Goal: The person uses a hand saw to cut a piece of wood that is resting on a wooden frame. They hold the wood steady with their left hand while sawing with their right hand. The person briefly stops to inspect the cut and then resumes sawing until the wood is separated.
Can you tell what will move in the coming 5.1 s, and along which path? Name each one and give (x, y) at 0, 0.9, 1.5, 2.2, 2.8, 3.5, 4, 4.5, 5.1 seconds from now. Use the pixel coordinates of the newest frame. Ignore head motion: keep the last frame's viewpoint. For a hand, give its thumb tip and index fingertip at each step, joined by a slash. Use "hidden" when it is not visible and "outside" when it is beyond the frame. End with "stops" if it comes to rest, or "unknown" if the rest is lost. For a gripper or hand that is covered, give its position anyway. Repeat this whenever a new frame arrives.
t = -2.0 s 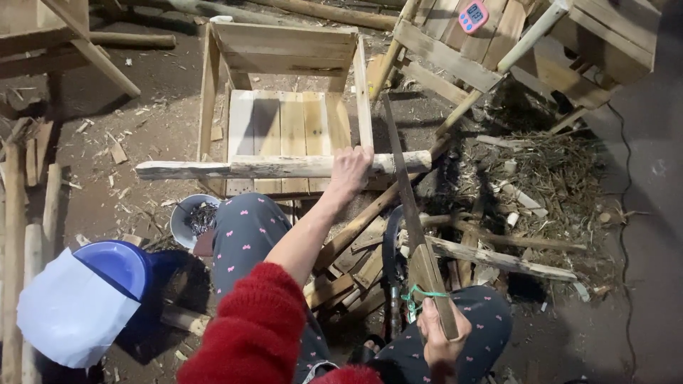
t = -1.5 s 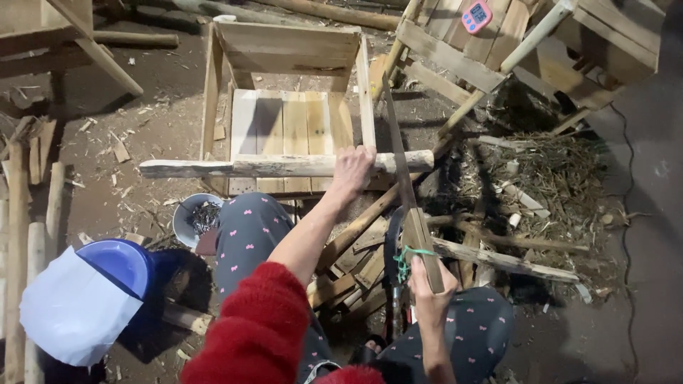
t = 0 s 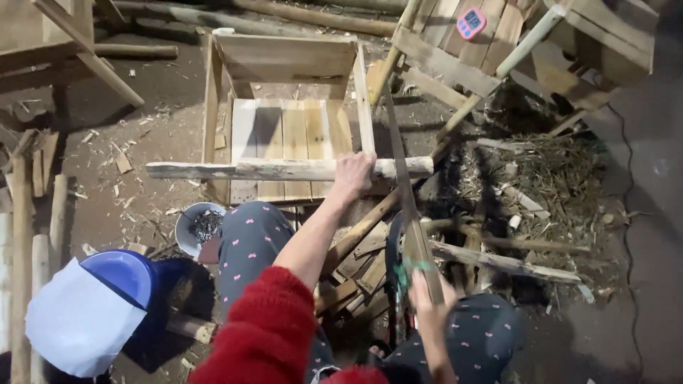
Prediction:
hand saw with wooden handle: (408, 205) (405, 199) (406, 229) (409, 242) (424, 237) (414, 231) stops
right hand: (417, 276)/(412, 274) (410, 274)/(408, 281) (414, 320)/(414, 318) (413, 316)/(419, 306) (439, 309)/(435, 301) (426, 310)/(425, 302) (431, 311)/(427, 301) (432, 304)/(425, 301) (432, 305)/(426, 305)

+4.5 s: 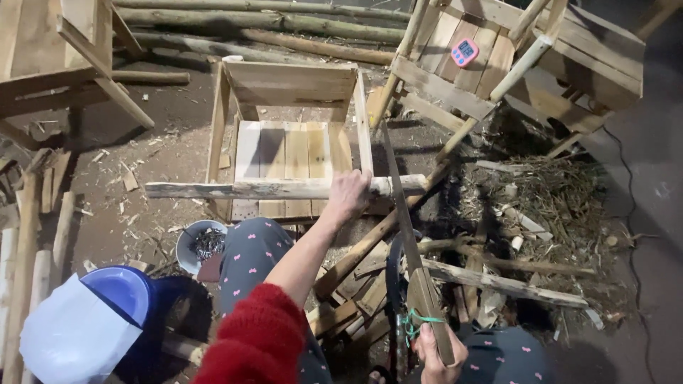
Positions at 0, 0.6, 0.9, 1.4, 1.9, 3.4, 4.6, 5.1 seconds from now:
hand saw with wooden handle: (410, 249) (409, 249) (409, 250) (405, 228) (401, 211) (400, 222) (407, 264) (405, 261)
right hand: (427, 328)/(420, 324) (427, 328)/(421, 329) (424, 329)/(419, 334) (419, 305)/(414, 307) (413, 280)/(410, 296) (409, 301)/(405, 307) (415, 347)/(421, 341) (413, 344)/(417, 336)

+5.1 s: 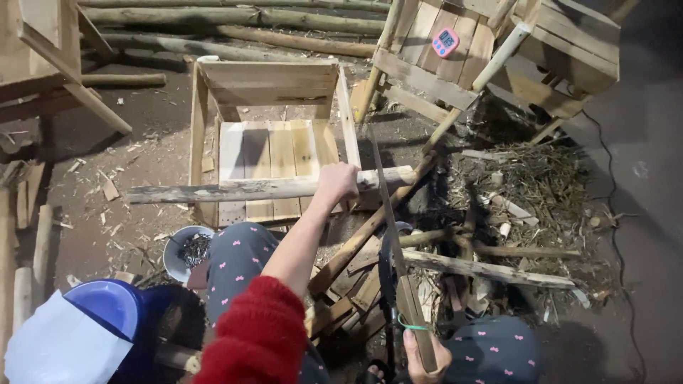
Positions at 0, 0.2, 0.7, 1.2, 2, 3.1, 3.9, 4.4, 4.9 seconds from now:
hand saw with wooden handle: (397, 254) (400, 254) (395, 221) (391, 214) (387, 189) (396, 235) (406, 231) (399, 231) (390, 196)
right hand: (409, 336)/(413, 328) (414, 336)/(416, 327) (407, 295)/(403, 307) (400, 294)/(396, 298) (397, 252)/(396, 268) (402, 325)/(403, 319) (423, 310)/(417, 310) (415, 308)/(412, 317) (397, 263)/(396, 283)

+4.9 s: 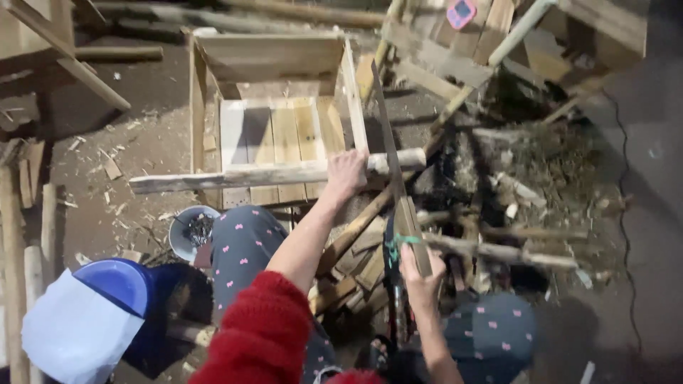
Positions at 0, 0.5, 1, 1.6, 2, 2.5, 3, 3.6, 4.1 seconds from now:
hand saw with wooden handle: (397, 178) (400, 199) (402, 226) (405, 232) (400, 229) (402, 220) (407, 234) stops
right hand: (403, 246)/(402, 266) (408, 280)/(405, 280) (409, 311)/(410, 315) (415, 316)/(414, 319) (408, 311)/(409, 312) (415, 297)/(411, 300) (426, 319)/(423, 322) (431, 309)/(426, 312) (425, 315)/(423, 324)

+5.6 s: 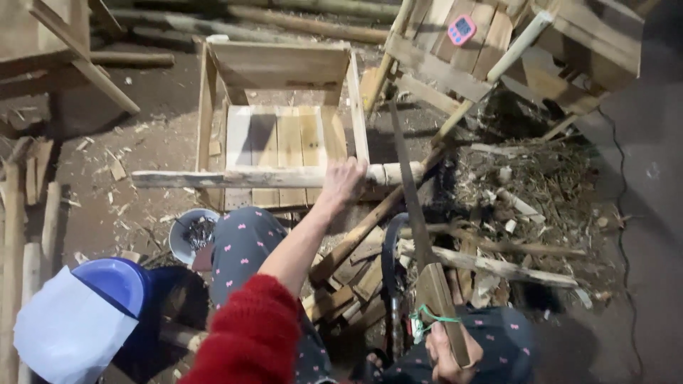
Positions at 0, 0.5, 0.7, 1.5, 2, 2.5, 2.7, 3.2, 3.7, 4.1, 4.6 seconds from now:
hand saw with wooden handle: (420, 241) (408, 231) (408, 230) (402, 244) (403, 243) (400, 235) (393, 189) (392, 190) (394, 200) (390, 196) (394, 223)
left hand: (353, 168)/(355, 168) (356, 175)/(357, 169) (352, 173)/(356, 170) (355, 172)/(355, 171) (353, 171)/(356, 168) (354, 174)/(354, 169) (355, 178)/(358, 170) (354, 186)/(358, 176) (99, 144)/(26, 139) (350, 171)/(353, 169) (348, 171)/(349, 170)
right hand: (440, 330)/(434, 327) (425, 308)/(421, 311) (424, 309)/(420, 307) (410, 329)/(408, 333) (413, 326)/(410, 337) (414, 321)/(410, 328) (402, 259)/(398, 274) (396, 258)/(396, 268) (403, 270)/(398, 276) (401, 265)/(398, 274) (408, 297)/(404, 303)

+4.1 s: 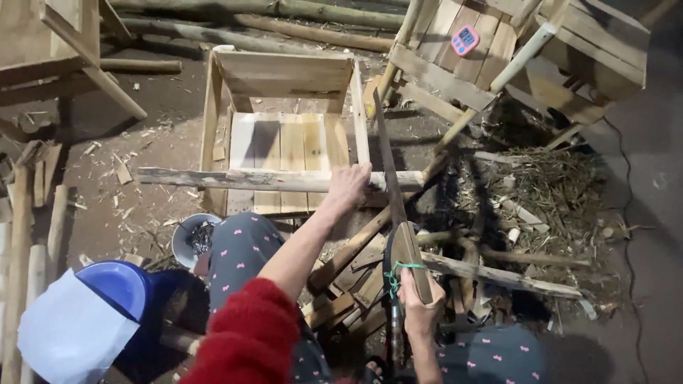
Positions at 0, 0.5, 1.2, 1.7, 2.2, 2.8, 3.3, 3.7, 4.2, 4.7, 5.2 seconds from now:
hand saw with wooden handle: (396, 203) (400, 230) (410, 221) (402, 240) (396, 193) (395, 200) (393, 192) (403, 228) (395, 189) (399, 213) (401, 238)
right hand: (406, 273)/(402, 282) (412, 306)/(408, 312) (434, 303)/(432, 310) (414, 317)/(410, 325) (414, 260)/(411, 271) (401, 274)/(398, 280) (397, 263)/(394, 271) (423, 311)/(421, 322) (410, 252)/(405, 267) (414, 287)/(410, 294) (415, 321)/(413, 326)

